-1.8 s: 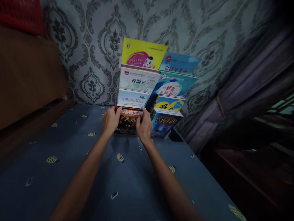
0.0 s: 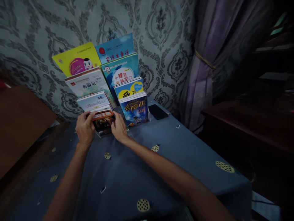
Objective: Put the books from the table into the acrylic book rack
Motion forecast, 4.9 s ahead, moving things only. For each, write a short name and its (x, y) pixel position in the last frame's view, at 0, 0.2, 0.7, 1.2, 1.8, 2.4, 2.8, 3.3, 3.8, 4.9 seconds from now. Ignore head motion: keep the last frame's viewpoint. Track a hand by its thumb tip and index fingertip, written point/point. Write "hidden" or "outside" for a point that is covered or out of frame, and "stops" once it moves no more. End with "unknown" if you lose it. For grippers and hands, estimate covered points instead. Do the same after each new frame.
orange and black lion-cover book: (103, 123) (102, 124) (101, 123) (101, 123) (101, 124) (102, 124) (102, 123) (103, 123) (98, 114) (115, 92)
left hand: (91, 119)/(96, 111) (89, 122)/(95, 113) (85, 122)/(84, 111) (85, 122)/(82, 117) (87, 121)/(84, 117) (94, 117)/(92, 116) (97, 115)/(97, 115) (97, 115)/(97, 114) (92, 102)/(91, 104) (91, 121)/(92, 116)
right hand: (114, 123)/(111, 111) (114, 123)/(111, 111) (114, 122)/(111, 111) (113, 123)/(112, 112) (113, 123)/(111, 110) (111, 117)/(106, 106) (107, 113)/(99, 105) (106, 114)/(105, 115) (102, 107)/(100, 102) (121, 85)/(121, 84)

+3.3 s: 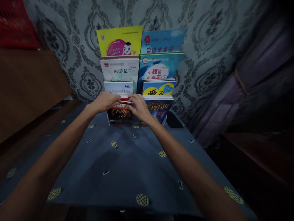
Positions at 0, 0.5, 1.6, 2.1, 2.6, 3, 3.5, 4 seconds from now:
orange and black lion-cover book: (121, 112) (121, 102) (157, 86) (156, 85) (156, 84) (162, 82) (158, 83) (155, 85)
left hand: (118, 103)/(117, 102) (120, 88)/(118, 89) (112, 106)/(113, 102) (113, 106)/(113, 102) (112, 105)/(113, 102) (112, 105)/(113, 102) (112, 104)/(113, 101) (113, 106)/(117, 100)
right hand: (127, 105)/(126, 105) (128, 96)/(127, 91) (171, 80)/(167, 79) (168, 80)/(165, 79) (169, 80)/(166, 78) (175, 80)/(171, 78) (170, 81)/(167, 78) (167, 83)/(163, 80)

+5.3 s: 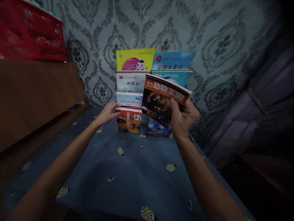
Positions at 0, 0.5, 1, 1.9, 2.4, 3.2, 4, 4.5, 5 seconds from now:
orange and black lion-cover book: (163, 101) (169, 97) (141, 104) (131, 107) (128, 107) (131, 107) hidden hidden hidden
left hand: (119, 113)/(121, 108) (125, 115)/(130, 113) (126, 114)/(125, 109) (119, 106)/(121, 109) (118, 108)/(118, 106) (127, 110)/(121, 96) (130, 113)/(131, 105) (131, 113)/(132, 105) (130, 115)/(130, 103)
right hand: (172, 99)/(171, 96) (180, 97)/(178, 94) (150, 101)/(147, 100) (145, 113)/(142, 108) (137, 120)/(140, 114) (134, 121)/(138, 117) (133, 124)/(137, 119) (134, 125)/(138, 118) (136, 118)/(140, 112)

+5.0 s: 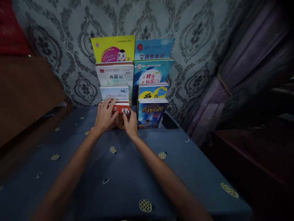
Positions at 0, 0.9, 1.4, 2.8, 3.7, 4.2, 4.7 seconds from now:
left hand: (117, 111)/(115, 99) (106, 109)/(103, 104) (105, 109)/(104, 104) (99, 106)/(104, 102) (105, 110)/(103, 106) (105, 110)/(104, 107) (105, 110)/(103, 102)
right hand: (124, 114)/(127, 107) (124, 107)/(127, 102) (124, 106)/(126, 108) (124, 106)/(124, 102) (122, 107)/(123, 101) stops

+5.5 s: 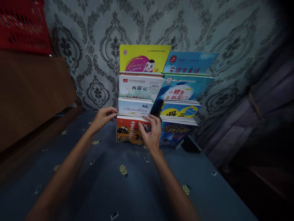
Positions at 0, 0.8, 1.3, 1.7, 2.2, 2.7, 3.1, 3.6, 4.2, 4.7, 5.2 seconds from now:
left hand: (117, 114)/(118, 113) (117, 116)/(118, 116) (119, 115)/(119, 115) (119, 114)/(119, 114) (117, 115)/(118, 111) (121, 120)/(120, 112) stops
right hand: (140, 122)/(142, 118) (141, 122)/(143, 118) (141, 122)/(143, 118) (141, 122)/(143, 118) (140, 122)/(142, 118) (141, 122)/(143, 119) (141, 121)/(143, 118) (142, 121)/(143, 117) (145, 121)/(148, 113) (145, 121)/(146, 114) (144, 137)/(145, 126)

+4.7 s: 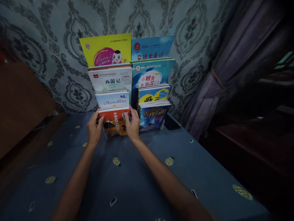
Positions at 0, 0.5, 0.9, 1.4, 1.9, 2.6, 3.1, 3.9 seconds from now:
left hand: (103, 116)/(101, 108) (103, 116)/(99, 108) (104, 117)/(97, 106) (106, 130)/(102, 120) (105, 131)/(104, 122) (107, 131)/(104, 122) (107, 128)/(102, 118) (108, 129)/(102, 117)
right hand: (126, 112)/(126, 105) (128, 127)/(128, 117) (132, 141)/(128, 132) (129, 134)/(129, 123) (128, 131)/(128, 122) (128, 131)/(129, 122) (126, 127)/(128, 117) (126, 127)/(127, 117)

